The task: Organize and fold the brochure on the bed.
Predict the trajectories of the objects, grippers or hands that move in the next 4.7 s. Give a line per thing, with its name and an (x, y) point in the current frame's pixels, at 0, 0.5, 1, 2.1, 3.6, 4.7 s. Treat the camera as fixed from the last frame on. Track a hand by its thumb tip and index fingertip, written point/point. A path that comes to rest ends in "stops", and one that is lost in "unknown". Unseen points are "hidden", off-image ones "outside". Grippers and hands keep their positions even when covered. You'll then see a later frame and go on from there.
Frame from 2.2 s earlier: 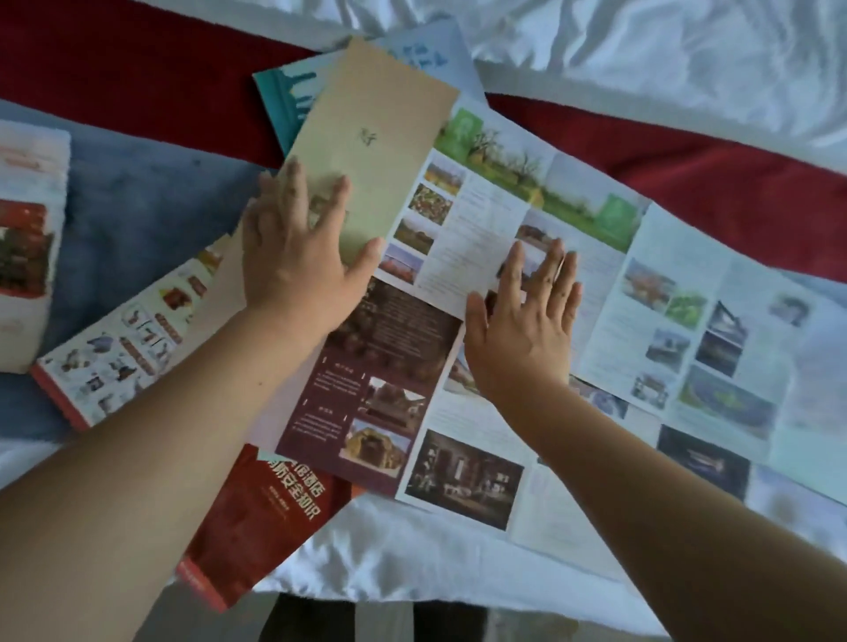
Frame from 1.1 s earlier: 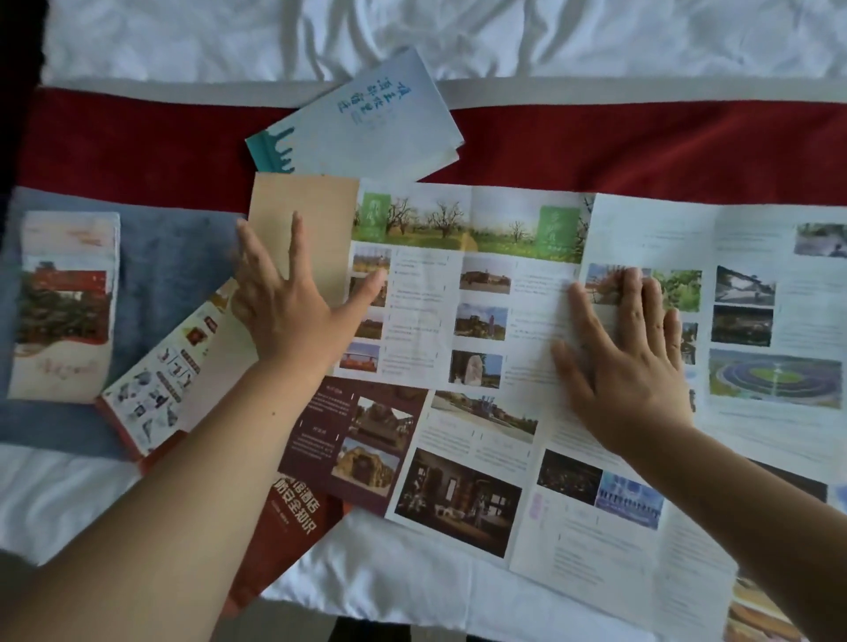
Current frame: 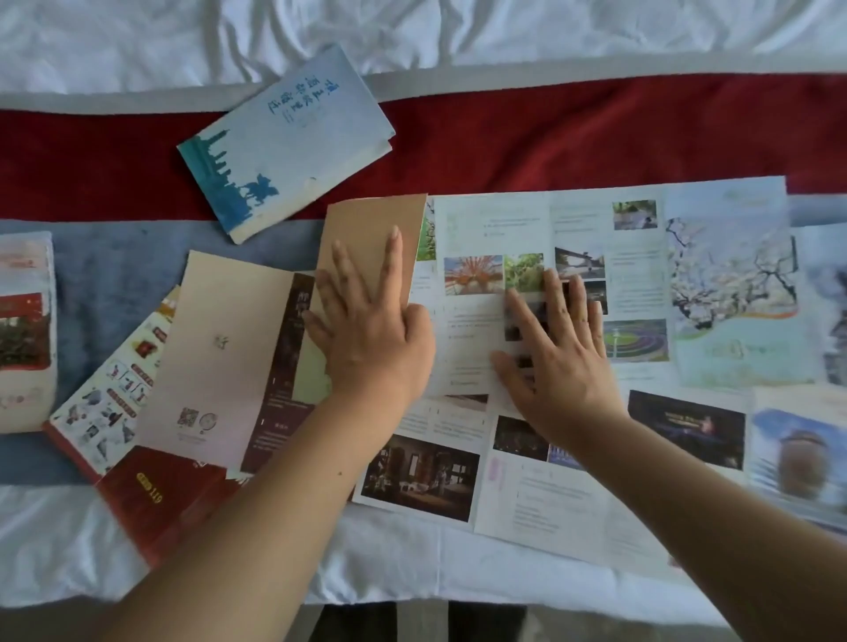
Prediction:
blossom-cover folding brochure: (549, 291) (573, 303) (534, 301) (337, 345) (407, 336) (458, 346)
left hand: (408, 297)/(387, 226) (456, 301)/(415, 235) (427, 324)/(379, 264) (231, 376)/(173, 327) (353, 355)/(295, 301) (448, 358)/(409, 305)
right hand: (497, 350)/(518, 285) (543, 358)/(572, 289) (549, 357)/(581, 293) (357, 380)/(393, 308) (429, 368)/(400, 322) (499, 365)/(511, 309)

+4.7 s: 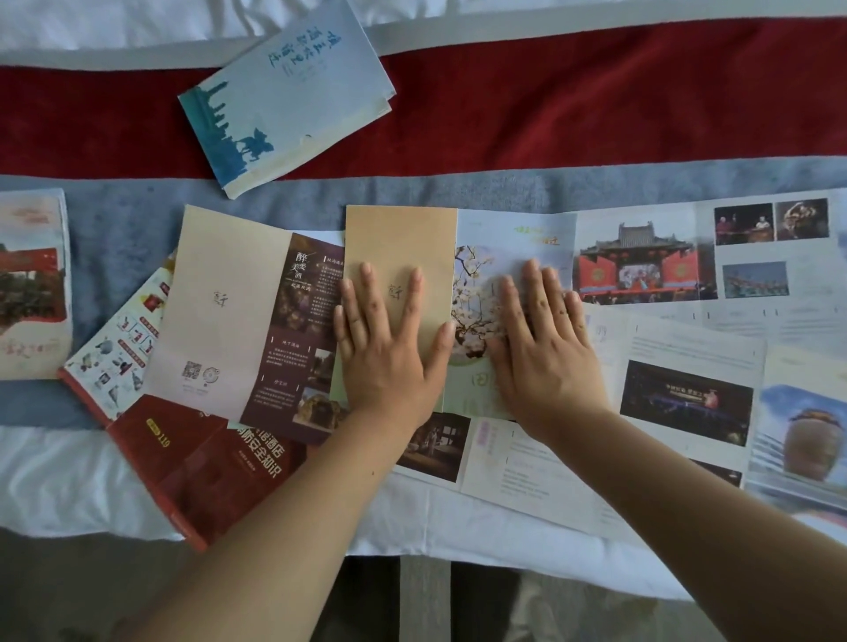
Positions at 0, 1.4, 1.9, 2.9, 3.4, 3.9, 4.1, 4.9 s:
blossom-cover folding brochure: (457, 311) (335, 291) (187, 302) (101, 322) outside (17, 281) (20, 282) (24, 288)
left hand: (445, 323)/(408, 268) (323, 258)/(279, 199) (149, 295)/(121, 227) (69, 352)/(75, 306) outside (25, 322)/(24, 288) (31, 319)/(6, 289) (130, 318)/(117, 282)
right hand: (497, 332)/(514, 275) (338, 300)/(354, 239) (203, 333)/(210, 271) (114, 351)/(107, 302) (25, 313)/outside (29, 307)/(21, 260) (31, 312)/(26, 266) (231, 319)/(230, 266)

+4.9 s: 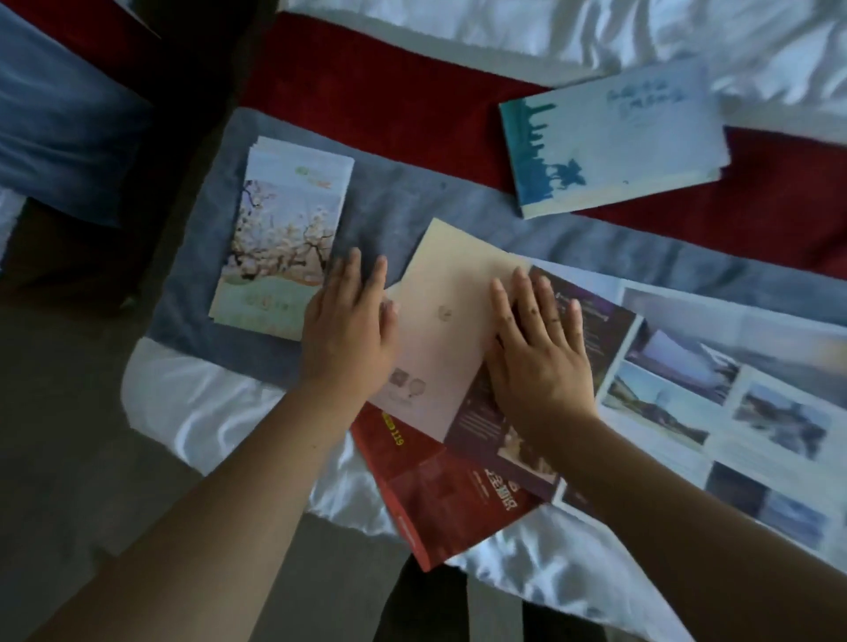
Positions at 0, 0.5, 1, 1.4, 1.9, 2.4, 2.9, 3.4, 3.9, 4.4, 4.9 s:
jar-cover folding brochure: (688, 443) (779, 479) (792, 424) (779, 419) (785, 427) (835, 443) outside outside outside (704, 400) (610, 383)
left hand: (389, 304)/(375, 263) (576, 372)/(520, 295) (545, 348)/(480, 284) (507, 332)/(441, 288) (508, 333)/(447, 294) (637, 374)/(569, 303) (737, 418)/(669, 327) (769, 422)/(717, 341) (722, 402)/(686, 330) (554, 364)/(521, 300) (489, 358)/(445, 295)
right hand: (492, 337)/(503, 283) (661, 436)/(724, 388) (690, 424)/(741, 358) (688, 429)/(736, 363) (685, 430)/(734, 364) (683, 429)/(734, 364) (750, 428)/(774, 368) outside (828, 475)/outside (640, 430)/(682, 366) (562, 419)/(603, 355)

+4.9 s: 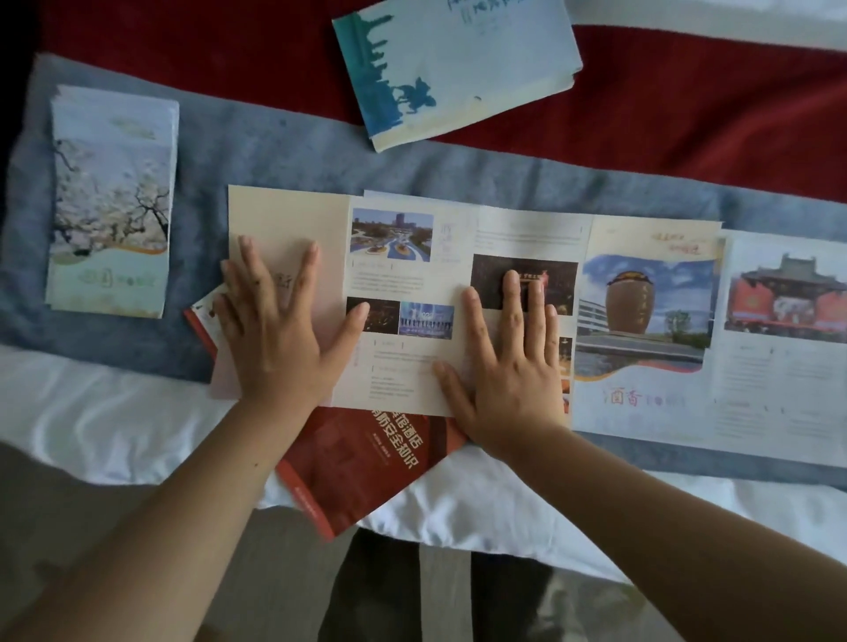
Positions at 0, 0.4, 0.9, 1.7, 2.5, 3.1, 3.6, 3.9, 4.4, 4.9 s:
jar-cover folding brochure: (470, 315) (455, 314) (472, 319) (584, 330) (600, 338) (605, 337) (531, 311) (422, 291) (399, 314) (315, 287)
left hand: (359, 308)/(305, 246) (354, 310)/(297, 247) (369, 315)/(323, 246) (535, 363)/(531, 276) (573, 346)/(552, 284) (560, 340)/(522, 278) (548, 341)/(520, 271) (398, 320)/(408, 254) (371, 350)/(360, 288) (273, 324)/(280, 266)
right hand: (441, 360)/(477, 289) (458, 348)/(473, 286) (459, 346)/(471, 284) (584, 356)/(623, 291) (622, 367)/(644, 309) (624, 355)/(637, 298) (522, 344)/(541, 275) (434, 333)/(439, 273) (397, 349)/(413, 289) (319, 332)/(343, 271)

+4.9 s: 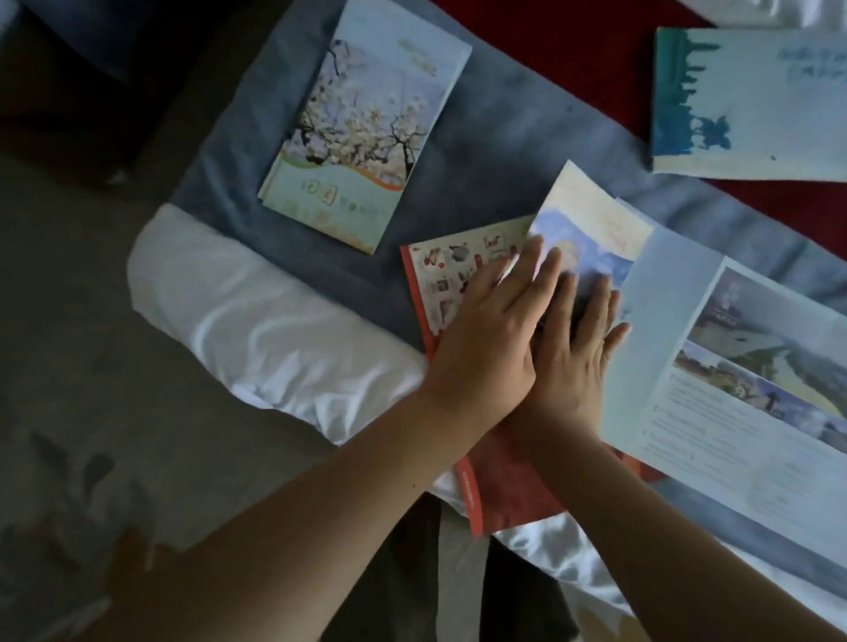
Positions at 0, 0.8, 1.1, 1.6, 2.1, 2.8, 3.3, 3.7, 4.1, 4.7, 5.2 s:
jar-cover folding brochure: (569, 285) (373, 123) (377, 131) (378, 126) (383, 132) (357, 133) stops
horse-statue folding brochure: (754, 397) (754, 397) (754, 397) (754, 397) (754, 397) (754, 397) outside outside outside outside outside
left hand: (526, 307)/(544, 252) (320, 161)/(339, 92) (329, 149)/(337, 93) (333, 120)/(334, 69) (356, 146)/(358, 104) (478, 194)/(459, 138) (610, 381)/(599, 318) (693, 387)/(644, 313) (823, 460)/(773, 358) outside outside
right hand: (518, 325)/(573, 275) (347, 172)/(361, 114) (359, 170)/(368, 113) (356, 163)/(376, 102) (371, 168)/(390, 114) (493, 223)/(507, 150) (770, 443)/(805, 392) (805, 468)/outside (805, 468)/(846, 415) outside outside

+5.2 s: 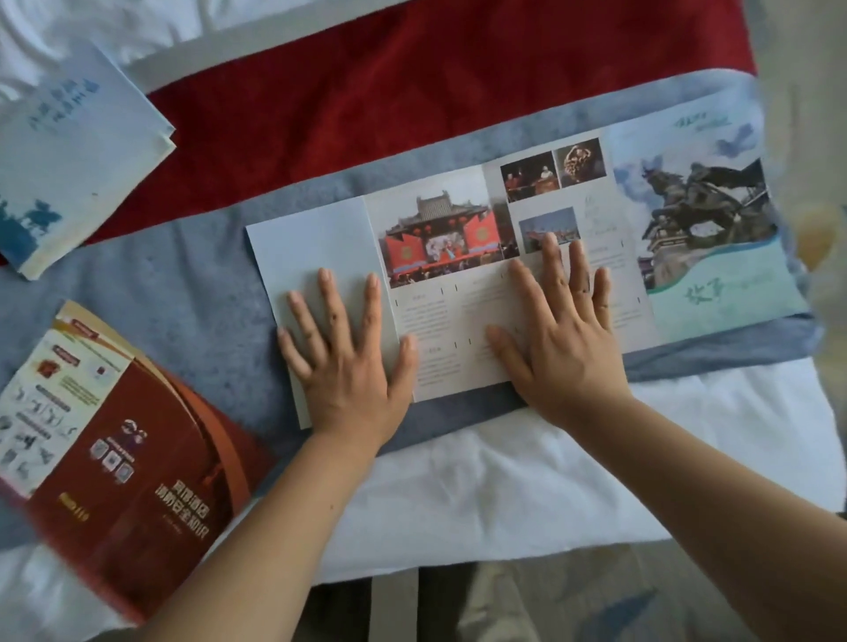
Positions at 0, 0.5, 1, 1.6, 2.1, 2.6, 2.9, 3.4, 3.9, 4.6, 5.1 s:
horse-statue folding brochure: (523, 262) (370, 285) (166, 346) (122, 358) (147, 342) (224, 315) (265, 303) (284, 297) (265, 303) (52, 372) outside
red fire-safety leaflet: (119, 457) (117, 451) (3, 513) (43, 487) stops
left hand: (408, 341)/(366, 285) (281, 344)/(245, 282) (121, 410)/(67, 359) (89, 411)/(36, 359) (119, 393)/(59, 332) (234, 347)/(169, 277) (298, 321)/(246, 261) (318, 319)/(268, 272) (259, 306)/(222, 262) (96, 387)/(59, 335) (65, 414)/(9, 353)
right hand: (496, 324)/(525, 257) (369, 344)/(398, 269) (196, 403)/(219, 326) (212, 357)/(216, 289) (229, 358)/(228, 289) (328, 344)/(352, 259) (337, 344)/(356, 262) (353, 315)/(372, 249) (328, 305)/(348, 244) (130, 409)/(139, 349) (86, 422)/(62, 361)

